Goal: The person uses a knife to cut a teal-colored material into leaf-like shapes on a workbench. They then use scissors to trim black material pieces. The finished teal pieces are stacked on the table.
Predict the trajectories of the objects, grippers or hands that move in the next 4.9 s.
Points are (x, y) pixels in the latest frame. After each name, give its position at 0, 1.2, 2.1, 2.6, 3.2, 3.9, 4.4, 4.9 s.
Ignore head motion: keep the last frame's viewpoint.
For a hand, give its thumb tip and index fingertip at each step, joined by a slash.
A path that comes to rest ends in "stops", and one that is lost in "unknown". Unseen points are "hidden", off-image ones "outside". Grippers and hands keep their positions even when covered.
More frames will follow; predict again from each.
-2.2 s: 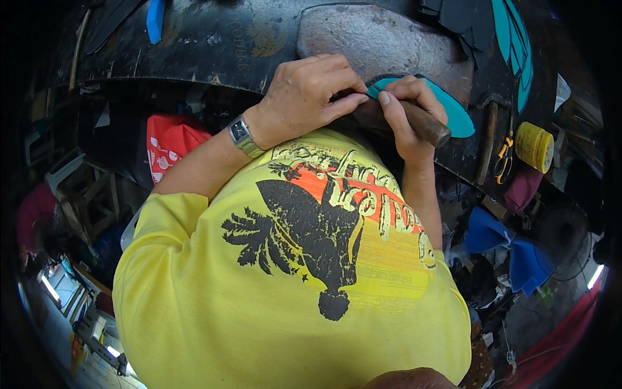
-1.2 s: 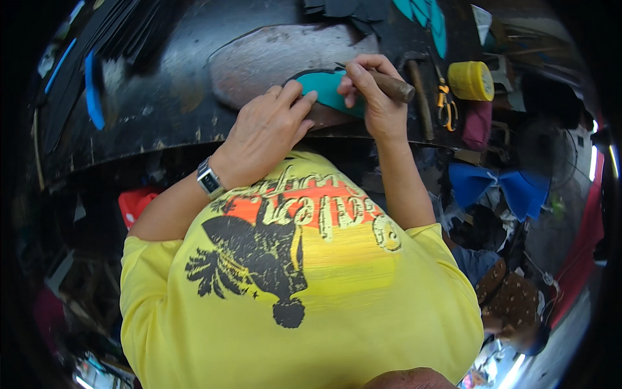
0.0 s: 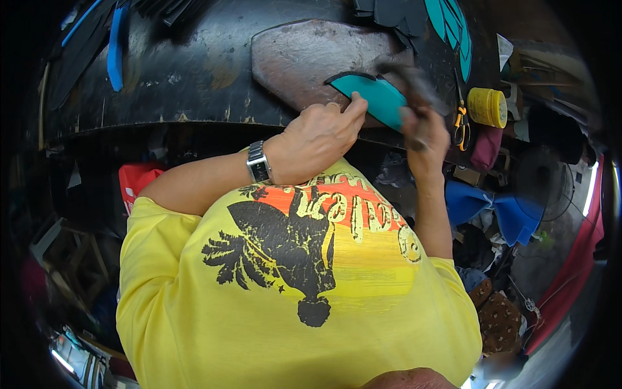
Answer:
wooden-handled awl: (417, 136) (453, 139) (421, 126) (443, 106) (405, 22) outside outside outside
claw hammer: (413, 92) (435, 76) (409, 93) (430, 91) (435, 115) stops
teal and black leaf-shaped piece: (375, 96) (377, 98) (385, 107) (397, 112) outside hidden hidden hidden
stack of black leaf-shaped pieces: (394, 14) (394, 14) (394, 14) (394, 14) outside outside outside outside
left hand: (339, 134)/(360, 103) (333, 136)/(359, 103) (354, 132)/(372, 102) (374, 115)/(374, 99) outside outside outside outside
right hand: (410, 109)/(423, 90) (406, 101)/(418, 82) (405, 111)/(412, 97) (439, 95)/(452, 84) (406, 27)/(417, 12) outside outside outside

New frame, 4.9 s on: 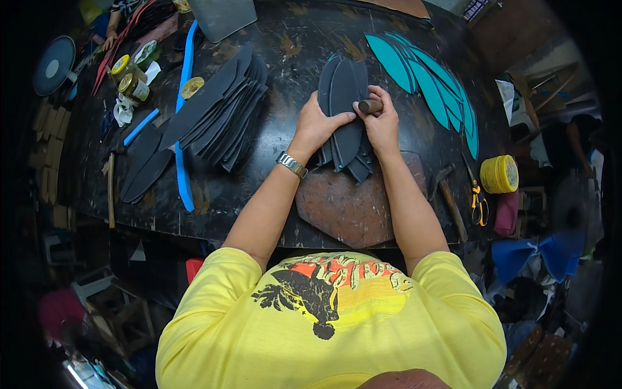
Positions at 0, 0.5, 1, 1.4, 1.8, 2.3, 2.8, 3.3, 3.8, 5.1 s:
wooden-handled awl: (369, 106) (373, 104) (396, 100) (390, 95) hidden hidden hidden (378, 96) (353, 105) (468, 162)
stack of black leaf-shaped pieces: (345, 112) (345, 113) (340, 71) (343, 95) (337, 116) (349, 111) (341, 101) (306, 86) (312, 83) (301, 92)
left hand: (348, 116)/(331, 96) (354, 114)/(333, 86) (332, 109)/(313, 60) (327, 135)/(317, 84) (316, 156)/(296, 117) (335, 136)/(302, 102) (334, 133)/(300, 97) (313, 103)/(278, 98) (317, 120)/(294, 74) (364, 144)/(349, 112)
right hand: (353, 104)/(368, 87) (351, 99)/(364, 85) (373, 83)/(378, 77) (371, 82)/(369, 80) (392, 79)/(373, 74) (393, 79)/(373, 74) (385, 77)/(367, 73) (353, 86)/(350, 84) (332, 99)/(334, 81) (455, 166)/(466, 149)

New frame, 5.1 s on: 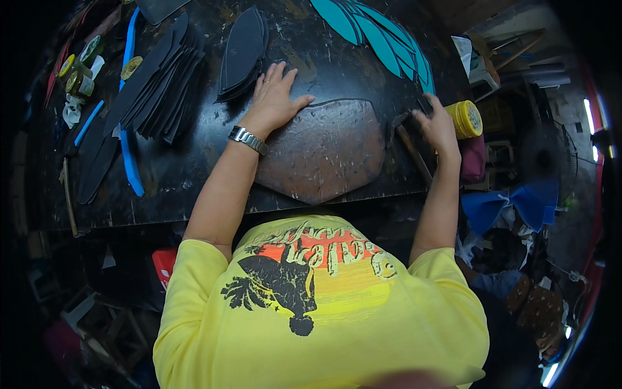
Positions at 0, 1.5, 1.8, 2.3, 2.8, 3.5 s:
pile of teal leaf-shaped pieces: (383, 35) (383, 35) (383, 35) (349, 45) (350, 50) (348, 54)
teal and black leaf-shaped piece: (426, 78) (420, 61) (418, 68) (415, 72) (391, 66) hidden
left hand: (311, 100)/(293, 71) (307, 96)/(298, 72) (328, 75)/(320, 56) (330, 30)/(299, 21) (330, 27)/(302, 19) (347, 32)/(328, 32)
right hand: (413, 115)/(422, 99) (411, 70)/(429, 65) (411, 70)/(431, 63) (417, 66)/(435, 57) (384, 57)/(404, 50) (351, 52)/(378, 36)

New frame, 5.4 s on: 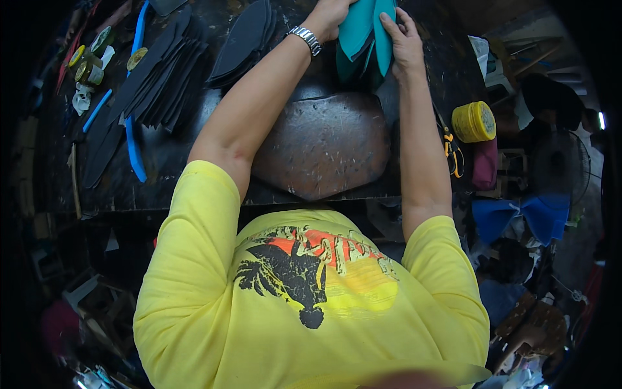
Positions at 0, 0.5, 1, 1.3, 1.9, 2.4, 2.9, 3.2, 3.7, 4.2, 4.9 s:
orange and black scissors: (449, 142) (449, 142) (449, 142) (449, 142) (449, 142) (449, 142) (453, 137) (455, 134) (449, 126) (391, 157) (439, 161)
pile of teal leaf-shaped pieces: (365, 41) (404, 84) (329, 107) (329, 113) (324, 104) (318, 95) (323, 103) (324, 105) (330, 133) stops
teal and black leaf-shaped piece: hidden hidden (385, 98) (385, 98) (389, 78) (379, 114) (348, 151) (346, 153) (293, 89) (281, 83) (277, 123)
teal and black leaf-shaped piece: hidden hidden (332, 126) (335, 133) (333, 121) (330, 110) (331, 104) (331, 104) (331, 104) (331, 104) (386, 159)
left hand: outside (394, 46)/(401, 40) (319, 102)/(303, 77) (317, 126)/(278, 78) unknown
right hand: (381, 17)/(391, 8) (411, 94)/(441, 69) (325, 127)/(354, 97) (351, 116)/(366, 93) (400, 74)/(404, 73) (434, 71)/(430, 63) (417, 113)/(426, 104) (455, 152)/(463, 145) (452, 142)/(452, 137) (385, 178)/(395, 170) (408, 178)/(423, 163)

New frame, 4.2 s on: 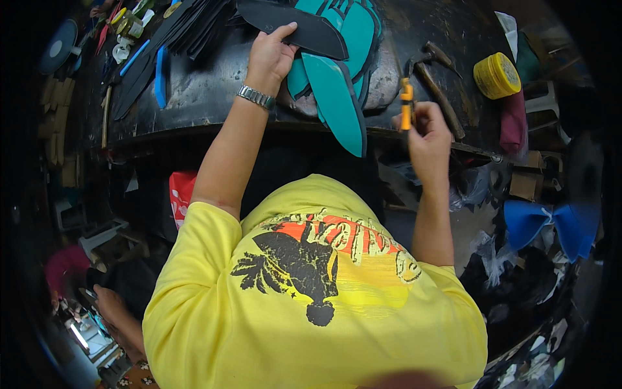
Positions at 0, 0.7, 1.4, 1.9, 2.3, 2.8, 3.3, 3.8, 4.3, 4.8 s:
orange and black scissors: (406, 97) (451, 94) (387, 201) (385, 213) (388, 215) (384, 214) (381, 213) (381, 179) (380, 172) (396, 160)
teal and black leaf-shaped piece: (296, 27) (282, 48) (347, 109) (342, 126) (343, 127) (344, 128) (340, 127) (259, 66) (234, 58) (239, 54)
teal and black leaf-shaped piece: (336, 103) (396, 83) (387, 63) stops
left hand: (292, 21)/(284, 13) (268, 39)/(272, 29) (335, 131)/(343, 120) (333, 134)/(341, 134) (333, 133)/(345, 133) (333, 135)/(344, 131) (330, 132)/(338, 132) (259, 75)/(272, 70) (239, 65)/(218, 53) (233, 49)/(224, 39)
right hand: (402, 121)/(412, 113) (425, 118)/(440, 104) (391, 229)/(383, 212) (388, 239)/(393, 224) (390, 241)/(394, 226) (386, 242)/(390, 226) (380, 241)/(389, 228) (377, 213)/(387, 200) (377, 199)/(381, 194) (401, 185)/(389, 187)

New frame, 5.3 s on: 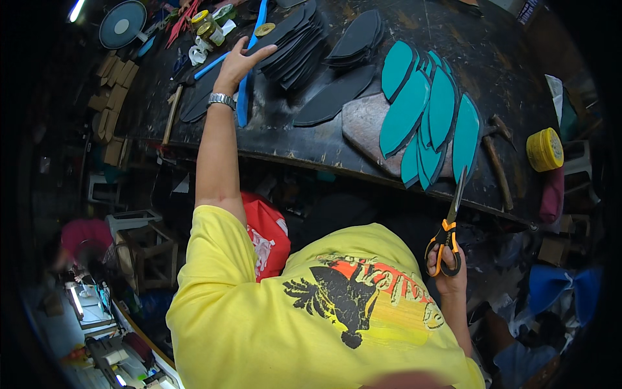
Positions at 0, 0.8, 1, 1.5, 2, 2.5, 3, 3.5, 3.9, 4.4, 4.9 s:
orange and black scissors: (449, 225) (455, 224) (445, 229) (459, 238) (526, 227) (480, 209) (444, 262) (445, 264) (441, 267) (438, 269) (436, 272)
teal and black leaf-shaped piece: (466, 137) (466, 137) (466, 137) (466, 138) (487, 194) (457, 181) (440, 179) (436, 183) (436, 188) (436, 189) (437, 193)
stack of long black pieces: (290, 47) (300, 58) (300, 58) (300, 58) (300, 58) (300, 58) hidden hidden hidden hidden hidden
left hand: (274, 50)/(244, 37) (351, 76)/(335, 46) (418, 146)/(416, 130) (448, 174)/(469, 153) (490, 139)/(496, 129) (433, 203)/(439, 197) (419, 191)/(427, 186) (417, 192)/(425, 188) (415, 196)/(424, 190) (414, 196)/(423, 192) (412, 201)/(425, 194)
right hand: (445, 247)/(438, 244) (455, 244)/(439, 243) (450, 247)/(434, 251) (465, 260)/(448, 250) (489, 243)/(511, 218) (447, 234)/(461, 212) (437, 291)/(442, 273) (444, 292)/(446, 274) (443, 292)/(441, 275) (441, 293)/(437, 279) (442, 296)/(433, 282)

